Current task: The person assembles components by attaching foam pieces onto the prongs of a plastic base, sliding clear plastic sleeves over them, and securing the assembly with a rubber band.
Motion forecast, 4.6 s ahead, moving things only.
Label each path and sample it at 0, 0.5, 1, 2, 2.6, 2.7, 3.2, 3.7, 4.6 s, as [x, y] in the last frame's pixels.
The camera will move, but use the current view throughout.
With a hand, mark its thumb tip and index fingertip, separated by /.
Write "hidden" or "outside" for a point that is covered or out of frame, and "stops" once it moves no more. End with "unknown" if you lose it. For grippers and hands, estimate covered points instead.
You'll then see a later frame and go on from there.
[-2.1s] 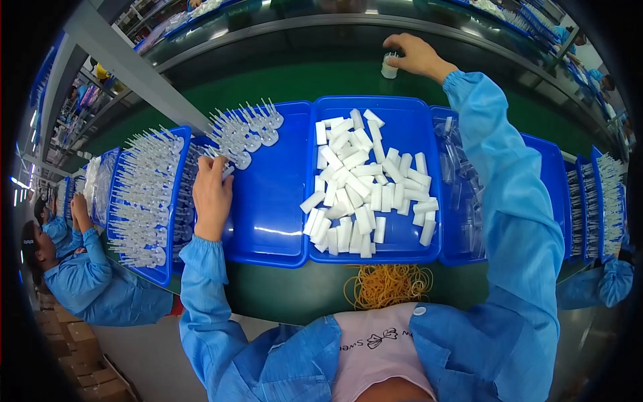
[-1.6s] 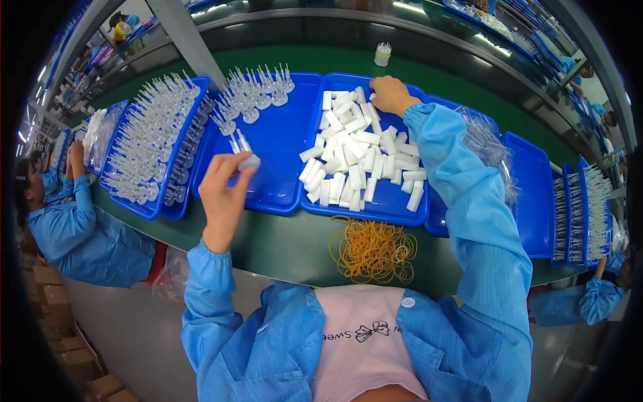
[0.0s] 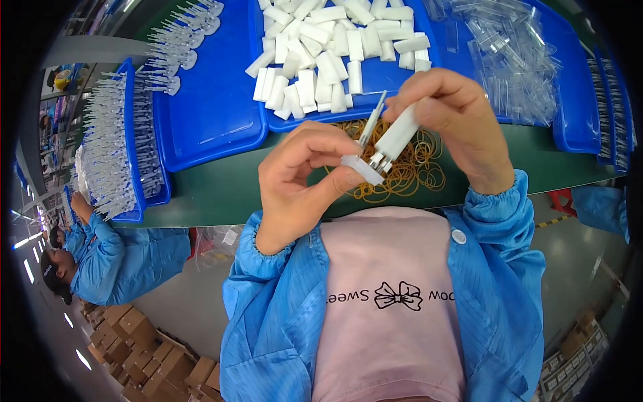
pronged plastic base: [366, 166] [361, 170] [305, 140] [369, 137] [361, 137] [362, 134] [251, 107] [333, 137] [358, 135]
white foam piece: [399, 132] [380, 148] [316, 108] [392, 116] [387, 122] [388, 122] hidden hidden hidden
white foam piece: hidden hidden hidden [391, 64] [370, 107] [372, 105] hidden hidden hidden
white foam piece: hidden hidden hidden hidden hidden hidden hidden [368, 40] [368, 101]
left hand: [361, 176]/[351, 140] [361, 180]/[351, 142] [301, 146]/[291, 122] [355, 156]/[378, 130] [355, 143]/[348, 105] [349, 137]/[326, 100] [239, 113]/[229, 92] [323, 143]/[324, 125] [354, 143]/[348, 109]
right hand: [423, 97]/[404, 93] [403, 118]/[386, 113] [382, 84]/[369, 81] [403, 43]/[369, 43] [381, 82]/[368, 64] [386, 83]/[372, 49] [358, 101]/[348, 101] [380, 35]/[357, 18] [382, 64]/[361, 35]

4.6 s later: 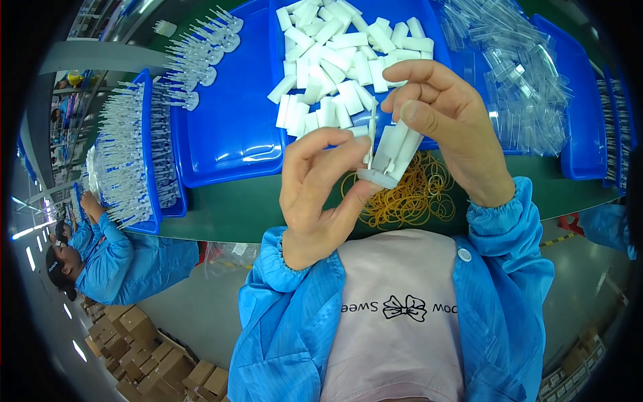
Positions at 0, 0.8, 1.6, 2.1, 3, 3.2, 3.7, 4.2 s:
pronged plastic base: [379, 175] [329, 151] [353, 165] [367, 164] [332, 144] [324, 145] [350, 165] [361, 181]
white foam piece: hidden [391, 83] [384, 69] [373, 108] hidden hidden hidden hidden
white foam piece: hidden hidden hidden hidden [376, 95] [371, 100] [374, 95] [409, 124]
left hand: [373, 179]/[370, 150] [323, 159]/[310, 140] [345, 170]/[350, 155] [354, 177]/[368, 157] [324, 150]/[318, 137] [313, 148]/[308, 135] [337, 182]/[352, 162] [344, 196]/[372, 188]
right hand: [406, 109]/[386, 74] [381, 97]/[376, 67] [391, 55]/[368, 46] [383, 70]/[356, 75] [392, 93]/[386, 83] [388, 99]/[381, 91] [389, 97]/[378, 82] [424, 112]/[416, 110]

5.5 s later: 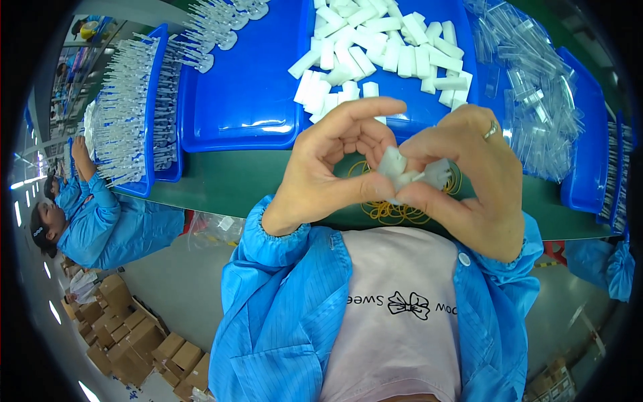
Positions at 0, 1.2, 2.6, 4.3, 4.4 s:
pronged plastic base: [412, 179] [406, 146] [391, 134] [390, 154] [389, 152]
left hand: [399, 189]/[395, 105] [381, 157]/[354, 87] [421, 160]/[406, 98] [410, 165]/[413, 136] [409, 166]/[412, 137]
right hand: [408, 194]/[415, 155] [406, 180]/[431, 98] [494, 90]/[499, 53] [479, 148]/[499, 112] [478, 148]/[499, 111]

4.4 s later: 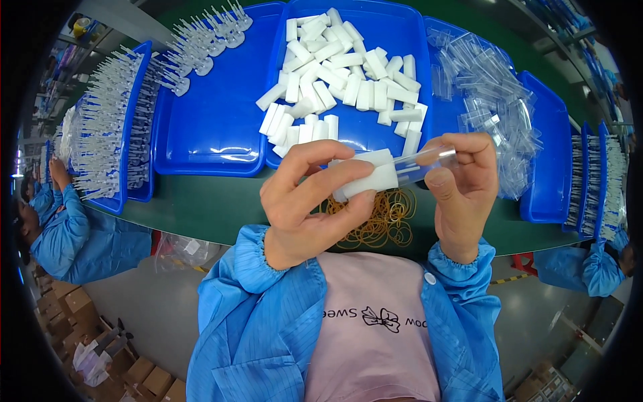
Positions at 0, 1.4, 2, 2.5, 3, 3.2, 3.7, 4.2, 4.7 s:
pronged plastic base: [342, 182] [368, 209] [361, 215] [342, 182] [336, 171] [331, 171] [341, 179] [339, 180] [334, 179]
clear plastic sleeve: [423, 164] [412, 205] [392, 226] hidden hidden hidden hidden hidden hidden
clear plastic sleeve: hidden hidden hidden hidden hidden hidden [424, 164] [416, 171] [406, 168]
left hand: [360, 194]/[362, 168] [365, 216]/[375, 183] [366, 246]/[373, 179] [358, 212]/[356, 170] [344, 191]/[338, 148] [350, 193]/[340, 150] [367, 205]/[360, 165] [366, 206]/[356, 162] [362, 192]/[361, 165]
right hand: [424, 175]/[447, 140] [440, 201]/[441, 183] [418, 235]/[429, 216] [448, 149]/[459, 129] [443, 90]/[444, 63] [455, 93]/[460, 64] [432, 187]/[454, 125] [420, 185]/[444, 147] [417, 182]/[434, 140]

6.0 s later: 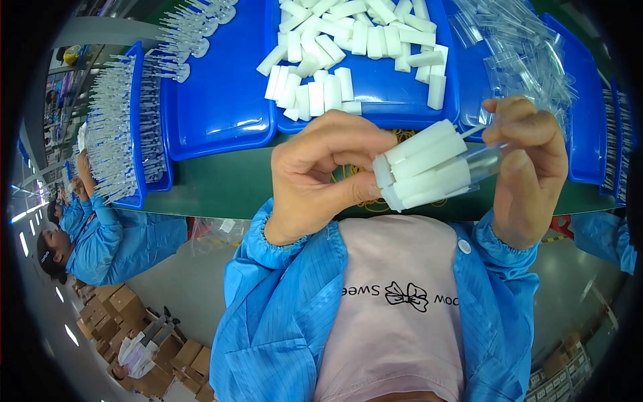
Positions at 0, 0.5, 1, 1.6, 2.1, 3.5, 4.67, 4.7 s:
pronged plastic base: [388, 182] [400, 192] [394, 168] [399, 169] [381, 148] [365, 145] [363, 155] [363, 155]
clear plastic sleeve: [472, 167] [447, 208] hidden hidden hidden hidden hidden hidden
clear plastic sleeve: hidden hidden hidden hidden hidden [493, 139] [434, 141] [436, 139]
left hand: [387, 198]/[384, 133] [398, 198]/[378, 113] [397, 205]/[389, 136] [400, 208]/[391, 145] [392, 178]/[389, 139] [391, 168]/[379, 125] [385, 158]/[385, 137] [386, 156]/[386, 137]
right hand: [502, 166]/[501, 135] [477, 229]/[494, 196] [494, 212]/[513, 148] [453, 180]/[464, 160] [435, 175]/[444, 147] [513, 141]/[530, 58] [464, 128]/[469, 62] [463, 129]/[467, 64]

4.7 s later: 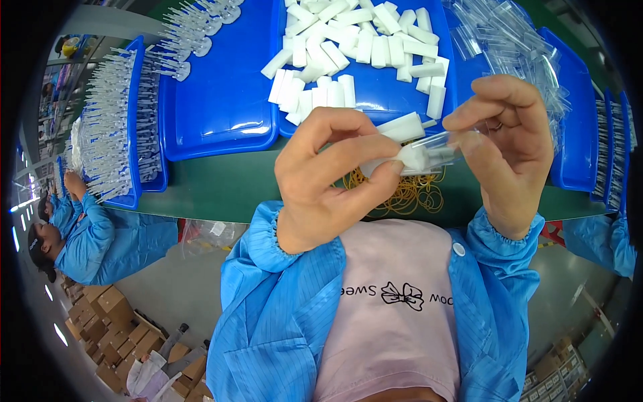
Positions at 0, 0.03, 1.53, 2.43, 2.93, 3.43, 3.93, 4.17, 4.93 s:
pronged plastic base: [368, 161] [368, 161] [390, 170] [411, 168] [363, 127] [385, 138] [387, 151] [386, 151] [381, 158]
clear plastic sleeve: [438, 150] [440, 148] [452, 139] [443, 166] hidden hidden hidden hidden hidden
clear plastic sleeve: hidden hidden hidden hidden hidden [503, 120] [474, 136] [480, 142] [465, 153]
left hand: [388, 165]/[391, 144] [389, 163]/[392, 145] [393, 187]/[388, 123] [416, 198]/[396, 114] [380, 153]/[344, 83] [399, 167]/[373, 100] [397, 179]/[391, 137] [397, 179]/[401, 142] [402, 166]/[412, 146]
right hand: [466, 139]/[474, 78] [465, 139]/[473, 79] [469, 135]/[472, 116] [461, 164]/[466, 140] [491, 117]/[501, 102] [510, 111]/[520, 94] [486, 125]/[483, 114] [485, 140]/[490, 115] [466, 160]/[481, 125]

